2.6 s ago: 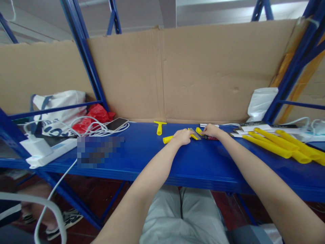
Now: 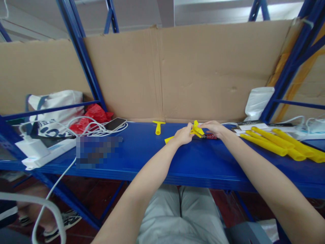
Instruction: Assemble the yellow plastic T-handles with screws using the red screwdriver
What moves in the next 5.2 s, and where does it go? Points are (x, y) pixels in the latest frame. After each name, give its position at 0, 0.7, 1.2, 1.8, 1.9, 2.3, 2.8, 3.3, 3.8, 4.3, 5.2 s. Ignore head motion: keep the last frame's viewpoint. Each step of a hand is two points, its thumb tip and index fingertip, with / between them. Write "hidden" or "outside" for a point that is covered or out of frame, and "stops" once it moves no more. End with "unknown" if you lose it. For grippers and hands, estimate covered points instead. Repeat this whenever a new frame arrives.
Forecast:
yellow plastic clamp plate: (197, 127) (197, 129) (198, 130) (198, 130) (198, 130) (198, 130) (199, 132) stops
left hand: (193, 134)/(193, 129) (193, 133)/(195, 128) (193, 134)/(195, 129) (193, 134)/(195, 128) (193, 134)/(195, 128) (193, 134)/(195, 128) (194, 134)/(196, 129) (195, 135)/(197, 130) (195, 136)/(198, 131) stops
right hand: (196, 126)/(199, 127) (194, 126)/(201, 128) (201, 125)/(204, 127) (224, 130)/(223, 132) (223, 131)/(222, 132) (214, 131)/(214, 134) (217, 130)/(213, 129) (217, 131)/(212, 131) (215, 131)/(214, 134) (205, 125)/(204, 126) (199, 127)/(198, 128)

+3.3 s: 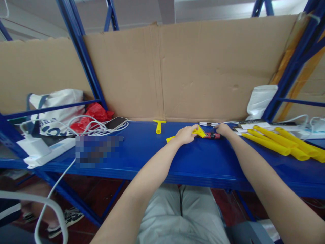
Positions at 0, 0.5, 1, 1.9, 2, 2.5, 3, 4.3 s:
yellow plastic clamp plate: (201, 131) (201, 132) (201, 133) (202, 132) (202, 132) (202, 129) (196, 125) (196, 130)
left hand: (196, 134)/(198, 129) (196, 135)/(199, 130) (196, 135)/(199, 133) (196, 135)/(199, 131) (196, 134)/(199, 131) (195, 133)/(198, 130) (192, 131)/(195, 123) (190, 134)/(194, 129)
right hand: (218, 130)/(213, 130) (216, 130)/(215, 133) (206, 124)/(205, 125) (200, 126)/(199, 126) (200, 125)/(199, 126) (200, 122)/(200, 122) (198, 126)/(197, 128) (219, 124)/(215, 123)

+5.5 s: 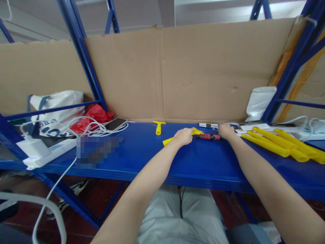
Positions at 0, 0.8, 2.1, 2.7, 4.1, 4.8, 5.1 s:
yellow plastic clamp plate: (196, 131) (192, 117) (185, 121) (185, 121) (178, 123) (177, 125) (178, 127)
red and black screwdriver: (205, 136) (205, 136) hidden hidden (204, 137) (206, 119) (209, 115)
left hand: (190, 135)/(195, 130) (193, 124)/(193, 125) (190, 126)/(190, 124) (189, 126)/(189, 124) (182, 127)/(182, 126) (181, 128)/(181, 127) (181, 131)/(181, 129)
right hand: (220, 131)/(218, 129) (208, 120)/(206, 121) (195, 124)/(191, 124) (197, 125)/(190, 124) (212, 142)/(214, 139) (209, 113)/(212, 114) (216, 105)/(218, 108)

